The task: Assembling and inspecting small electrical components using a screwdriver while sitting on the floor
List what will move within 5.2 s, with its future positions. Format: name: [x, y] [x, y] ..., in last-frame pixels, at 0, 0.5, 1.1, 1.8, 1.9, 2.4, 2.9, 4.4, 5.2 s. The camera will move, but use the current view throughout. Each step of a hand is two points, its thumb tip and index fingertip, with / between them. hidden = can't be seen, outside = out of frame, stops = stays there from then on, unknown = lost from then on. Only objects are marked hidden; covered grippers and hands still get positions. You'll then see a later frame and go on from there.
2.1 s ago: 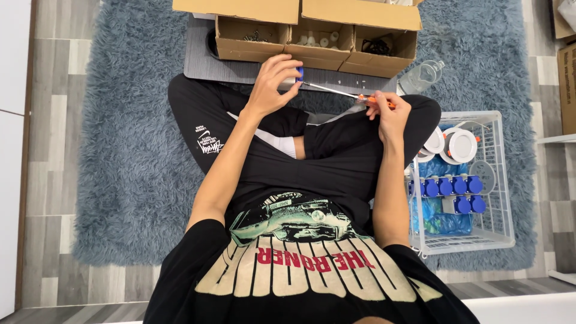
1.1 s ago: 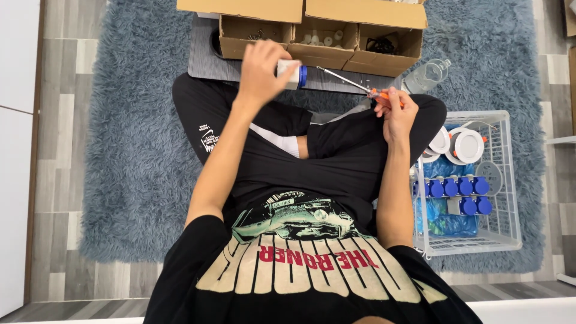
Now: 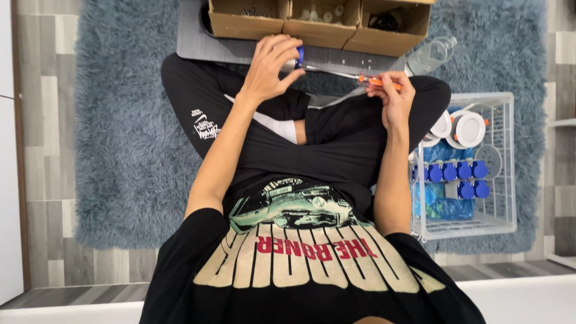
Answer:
orange-handled screwdriver: [354, 76] [352, 76] [352, 76] [350, 76] [348, 78] [348, 78] [351, 76] [298, 172] [299, 174]
left hand: [304, 71]/[298, 58] [300, 65]/[299, 57] [301, 65]/[299, 60] [296, 66]/[300, 60] [295, 67]/[300, 61] [296, 67]/[300, 62] [296, 67]/[297, 61] [277, 15]/[270, 18] [287, 70]/[298, 61]
right hand: [385, 76]/[382, 76] [385, 75]/[381, 75] [382, 76]/[379, 74] [372, 82]/[371, 73] [379, 71]/[366, 76] [378, 72]/[367, 77] [376, 79]/[376, 75] [322, 176]/[319, 171] [315, 164]/[315, 161]

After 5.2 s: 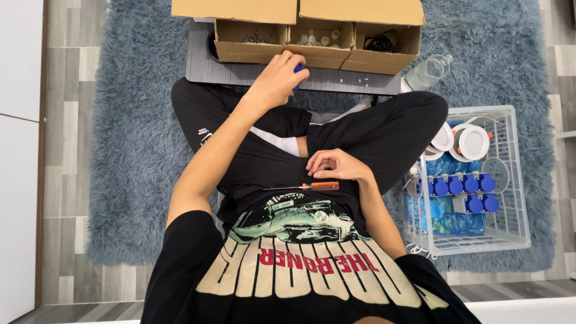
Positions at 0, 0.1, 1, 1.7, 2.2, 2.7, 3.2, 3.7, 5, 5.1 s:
orange-handled screwdriver: [301, 186] [301, 186] [301, 186] [301, 186] [301, 186] [301, 187] [305, 191] [313, 167] [318, 162] [318, 162]
blue flip-lid socket with black terminal block: [298, 72] [298, 74] [300, 110] [294, 119] [276, 118] [262, 119] [251, 126] [256, 138] [262, 137] [262, 137]
left hand: [287, 89]/[298, 80] [290, 89]/[304, 75] [309, 123]/[305, 104] [308, 128]/[293, 114] [286, 132]/[269, 111] [255, 119]/[260, 106] [236, 119]/[257, 115] [265, 128]/[266, 132] [271, 125]/[272, 133] [272, 125]/[272, 133]
right hand: [317, 176]/[317, 174] [317, 176]/[317, 174] [332, 129]/[329, 121] [356, 92]/[345, 97] [408, 49]/[408, 43] [321, 191]/[320, 184] [322, 199]/[318, 189] [330, 179]/[326, 168] [328, 172]/[330, 164] [327, 172]/[329, 164]

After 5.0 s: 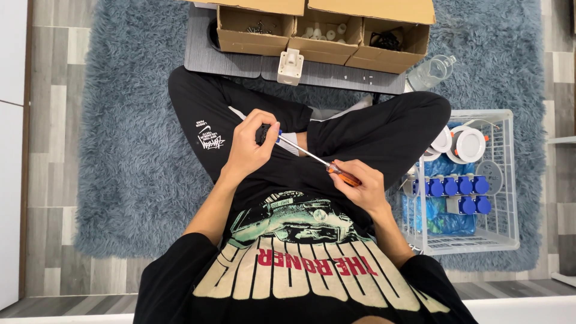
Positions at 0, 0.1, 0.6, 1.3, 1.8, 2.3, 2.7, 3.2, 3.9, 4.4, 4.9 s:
orange-handled screwdriver: [322, 162] [322, 162] [320, 167] [316, 168] [310, 166] [305, 163] [306, 166] [307, 168] [302, 164] [302, 166] [298, 164]
blue flip-lid socket with black terminal block: [267, 134] [267, 134] [268, 137] [267, 136] [263, 134] [257, 129] [258, 128] [264, 126] [256, 125] stops
left hand: [277, 122]/[277, 130] [278, 122]/[277, 130] [284, 129]/[278, 138] [284, 127]/[278, 137] [280, 121]/[275, 135] [272, 114]/[268, 129] [275, 115]/[270, 128] [280, 115]/[273, 129] [271, 114]/[265, 126] [274, 116]/[266, 130] [268, 111]/[265, 126]
right hand: [331, 172]/[334, 164] [331, 172]/[333, 164] [329, 180]/[330, 170] [334, 175]/[327, 176] [325, 177]/[316, 178] [314, 176]/[310, 167] [319, 176]/[311, 173] [323, 174]/[312, 182] [317, 173]/[308, 174] [312, 178]/[311, 167] [313, 173]/[304, 176]

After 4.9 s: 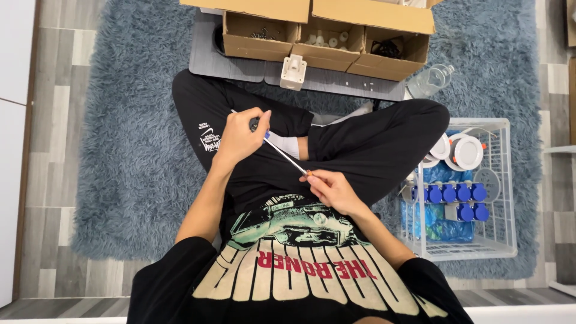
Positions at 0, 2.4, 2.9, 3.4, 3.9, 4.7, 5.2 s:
orange-handled screwdriver: [298, 167] [303, 184] stops
blue flip-lid socket with black terminal block: [257, 126] [309, 150] [314, 154] [304, 139] [310, 129] [297, 131] [296, 136]
right hand: [313, 176]/[303, 179] [299, 159]/[305, 136] [301, 160]/[310, 137] [294, 150]/[306, 123] [298, 139]/[316, 115] [292, 139]/[301, 117] [320, 122]/[313, 122]

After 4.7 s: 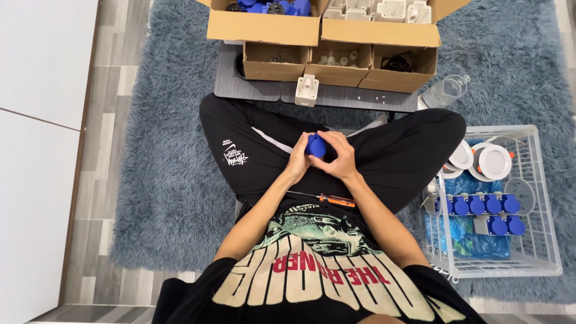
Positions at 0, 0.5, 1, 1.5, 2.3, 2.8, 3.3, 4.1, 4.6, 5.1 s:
left hand: [305, 133]/[319, 135] [304, 133]/[321, 147] [301, 133]/[317, 144] [301, 133]/[316, 143] [302, 132]/[316, 143] [300, 131]/[313, 147] [302, 132]/[315, 143] stops
right hand: [310, 155]/[318, 133] [337, 137]/[331, 138] [316, 161]/[319, 140] [308, 162]/[314, 136] [307, 163]/[315, 138] [332, 139]/[323, 139] [308, 164]/[315, 141] [314, 159]/[318, 140] [305, 161]/[313, 136] [304, 161]/[312, 136]

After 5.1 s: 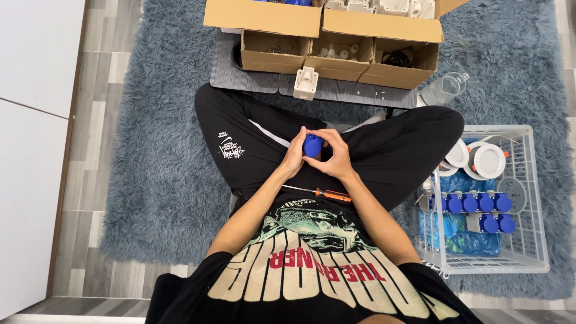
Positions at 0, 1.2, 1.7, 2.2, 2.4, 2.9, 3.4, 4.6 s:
blue flip-lid socket with black terminal block: [312, 146] [315, 135] [314, 140] [317, 134] [315, 134] [318, 136] [320, 137] [312, 149]
left hand: [302, 128]/[316, 136] [319, 140]/[315, 126] [326, 149]/[320, 131] [310, 134]/[312, 122] [310, 133]/[312, 121] [326, 148]/[318, 124] [309, 137]/[312, 122] [302, 128]/[316, 145]
right hand: [303, 155]/[312, 131] [318, 138]/[322, 121] [319, 137]/[320, 126] [316, 140]/[321, 127] [313, 142]/[320, 128] [319, 136]/[322, 123] [312, 144]/[323, 123] [329, 146]/[321, 137]

